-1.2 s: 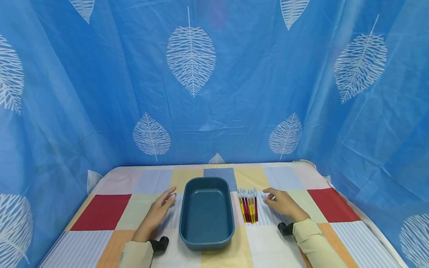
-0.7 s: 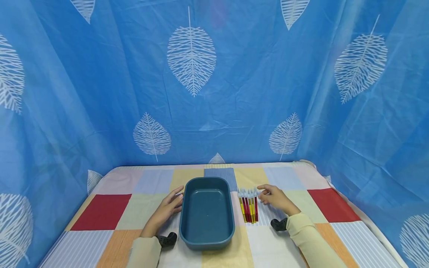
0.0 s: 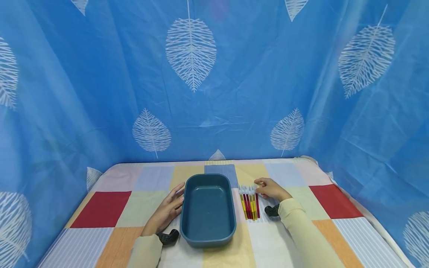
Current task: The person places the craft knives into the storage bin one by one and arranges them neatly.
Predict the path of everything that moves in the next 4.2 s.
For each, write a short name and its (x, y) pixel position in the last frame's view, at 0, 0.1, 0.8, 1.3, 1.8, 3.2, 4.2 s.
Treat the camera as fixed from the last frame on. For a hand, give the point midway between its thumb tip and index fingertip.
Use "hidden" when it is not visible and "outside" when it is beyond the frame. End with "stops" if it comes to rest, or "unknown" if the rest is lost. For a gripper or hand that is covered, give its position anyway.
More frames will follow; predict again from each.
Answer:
red craft knife: (257, 203) (257, 203) (258, 202) (258, 200) (257, 197) (237, 193) (226, 193)
right hand: (257, 188) (256, 188) (259, 187) (258, 183) (255, 181) (235, 177) (222, 177)

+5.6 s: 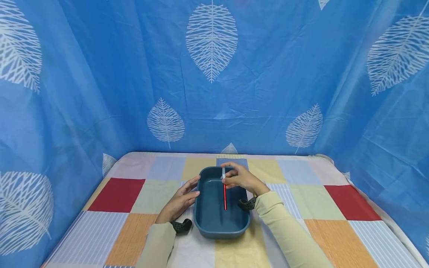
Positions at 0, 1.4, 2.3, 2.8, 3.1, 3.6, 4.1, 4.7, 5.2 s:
red craft knife: (225, 189) (208, 195) (205, 201) stops
right hand: (222, 174) (206, 182) (205, 188) (205, 184) (205, 183) (209, 179) (221, 176) (242, 177) (257, 172)

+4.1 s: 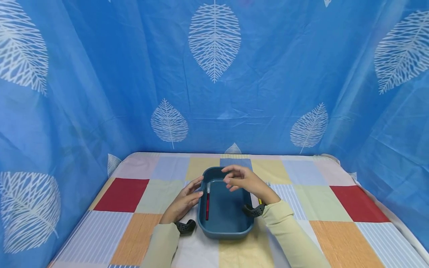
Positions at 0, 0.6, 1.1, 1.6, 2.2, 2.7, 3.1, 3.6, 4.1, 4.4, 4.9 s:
gold craft knife: (271, 198) (271, 198) (271, 198) (271, 198) (271, 198) (271, 198) (272, 198) (274, 196) (270, 194) (266, 192) (260, 193)
right hand: (225, 177) (246, 177) (261, 173) (270, 178) (272, 184) (272, 186) (272, 185) (275, 180) (269, 175) (265, 174) (258, 174)

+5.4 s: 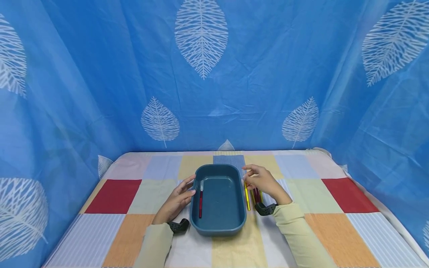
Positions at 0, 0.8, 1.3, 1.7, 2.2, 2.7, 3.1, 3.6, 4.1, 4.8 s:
gold craft knife: (246, 191) (236, 191) (225, 191) (218, 192) (213, 195) (207, 197) (205, 199) stops
right hand: (244, 174) (234, 175) (223, 176) (216, 177) (210, 181) (206, 183) (204, 185) (203, 187) (203, 186) (203, 182)

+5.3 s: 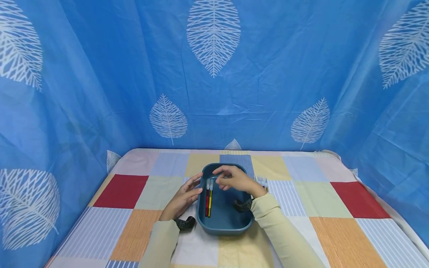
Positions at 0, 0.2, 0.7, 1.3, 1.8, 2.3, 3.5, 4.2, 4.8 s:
right hand: (216, 178) (221, 175) (233, 171) (247, 170) (258, 169) (265, 175) (268, 182) (269, 181) (267, 175)

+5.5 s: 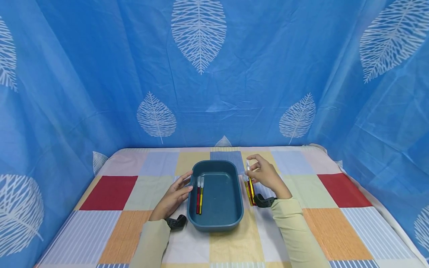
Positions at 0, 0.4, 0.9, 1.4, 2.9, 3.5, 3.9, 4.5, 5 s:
gold craft knife: (251, 182) (245, 181) (237, 185) (232, 187) (211, 191) (207, 194) stops
right hand: (248, 166) (243, 165) (234, 168) (228, 170) (210, 176) (206, 180) stops

